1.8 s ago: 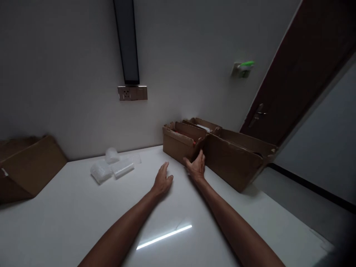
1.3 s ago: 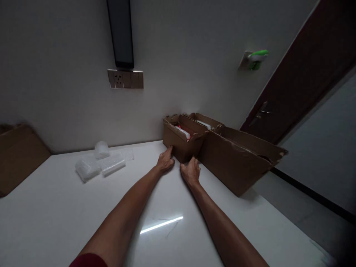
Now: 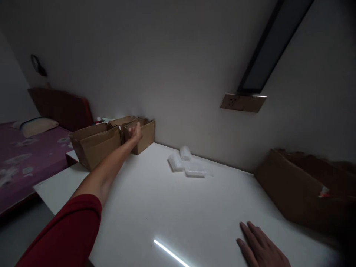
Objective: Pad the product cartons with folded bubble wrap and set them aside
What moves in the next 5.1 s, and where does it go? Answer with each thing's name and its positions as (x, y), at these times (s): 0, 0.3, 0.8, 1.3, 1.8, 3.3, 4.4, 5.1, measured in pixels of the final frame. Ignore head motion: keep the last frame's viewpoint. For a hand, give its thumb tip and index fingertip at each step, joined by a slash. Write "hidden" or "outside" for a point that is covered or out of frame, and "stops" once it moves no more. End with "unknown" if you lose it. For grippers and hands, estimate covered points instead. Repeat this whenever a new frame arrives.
cardboard carton with white and purple packs: (141, 136) (139, 148) (132, 175) (168, 192) (181, 200) (181, 184) stops
bubble wrap sheet: (196, 171) (196, 171) (196, 171) hidden hidden (227, 259) (177, 256) (173, 242)
left hand: (147, 129)/(143, 124) (129, 145)/(133, 137) (105, 193)/(101, 170) (142, 206)/(140, 183) (148, 209)/(146, 190) outside/(173, 229) (157, 242)/(170, 236) (149, 229)/(153, 226)
right hand: (242, 244)/(236, 225) (241, 239)/(239, 225) (179, 230)/(181, 207) (204, 234)/(197, 214) unknown

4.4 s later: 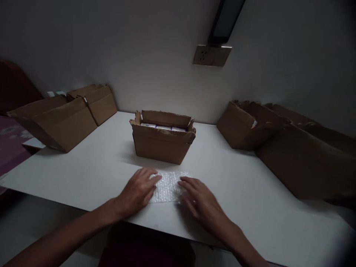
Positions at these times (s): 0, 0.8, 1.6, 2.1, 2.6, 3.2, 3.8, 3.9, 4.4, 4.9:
bubble wrap sheet: (167, 187) (163, 181) (166, 128) (166, 128) (167, 131) (167, 130) (160, 129) (160, 129) (161, 131) (165, 130)
left hand: (151, 182)/(160, 176) (143, 178)/(146, 176) (141, 121)/(147, 121) (143, 128)/(150, 124) (145, 131)/(149, 131) (146, 130)/(147, 130) (141, 127)/(139, 129) (142, 125)/(140, 129) (153, 126)/(159, 128) (152, 132)/(156, 133)
right hand: (184, 195)/(177, 184) (181, 177)/(180, 174) (192, 124)/(185, 127) (186, 119)/(183, 124) unknown

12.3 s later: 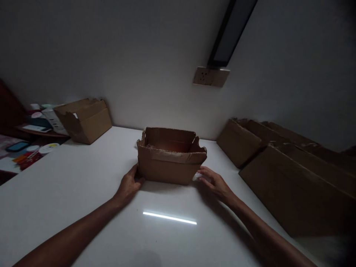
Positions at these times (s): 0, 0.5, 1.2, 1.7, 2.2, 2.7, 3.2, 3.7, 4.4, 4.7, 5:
rolled bubble wrap strip: (197, 176) (192, 191) (175, 202) (174, 205) (173, 225) (167, 244) (165, 251) (165, 248) (169, 251) (169, 242) (167, 240)
left hand: (143, 177)/(143, 164) (143, 174)/(143, 164) (154, 188)/(156, 181) (156, 193)/(164, 190) (158, 199)/(166, 197) (158, 196)/(167, 190) (161, 191)/(167, 187) (158, 191)/(164, 185) outside/(159, 233) (156, 262)/(157, 227) outside/(156, 242)
right hand: (199, 176)/(194, 172) (201, 198)/(193, 192) (191, 186)/(187, 179) (179, 201)/(176, 192) (187, 245)/(180, 227) outside outside outside outside/(188, 262) outside/(200, 253) outside

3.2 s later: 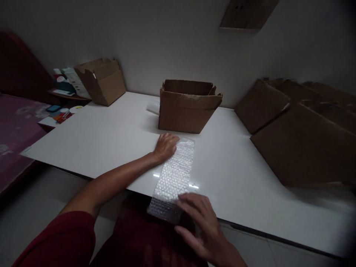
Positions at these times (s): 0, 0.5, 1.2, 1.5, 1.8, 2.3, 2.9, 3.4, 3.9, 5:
rolled bubble wrap strip: (174, 178) (173, 178) (176, 173) (177, 171) (175, 170) (173, 167) (175, 168) (172, 172) (171, 176) (219, 174)
left hand: (173, 145)/(179, 143) (170, 144)/(176, 140) (161, 177)/(170, 164) (166, 180)/(168, 163) (168, 187)/(167, 170) (163, 196)/(174, 181) (167, 187)/(172, 175) (165, 182)/(168, 168) (164, 175)/(163, 161) (180, 98)/(188, 91)
right hand: (177, 226)/(175, 205) (184, 234)/(177, 228) (203, 217)/(190, 183) (195, 202)/(200, 178) (182, 202)/(176, 190) (184, 190)/(177, 185) (185, 190)/(179, 181) (182, 189)/(176, 177) (179, 189)/(175, 177) (225, 175)/(219, 168)

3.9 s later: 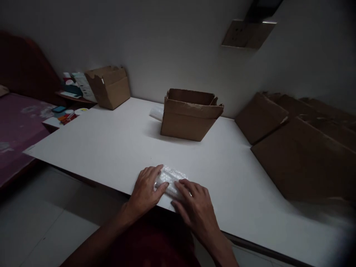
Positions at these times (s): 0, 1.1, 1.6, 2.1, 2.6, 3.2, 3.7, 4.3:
cardboard carton with red snack bags: (190, 116) (193, 115) (196, 143) (191, 157) (189, 148) (211, 146) (221, 149) (240, 123)
rolled bubble wrap strip: (171, 182) (220, 182) (206, 155) (190, 125) (190, 138) (216, 137) (228, 138) (254, 115)
left hand: (164, 181)/(164, 167) (183, 107)/(191, 100) (171, 146)/(183, 147) (159, 158)/(170, 159) (149, 149)/(149, 127) (180, 152)/(176, 139) (192, 145)/(191, 132) (219, 135)/(218, 122)
right hand: (179, 196)/(176, 183) (226, 184)/(219, 177) unknown

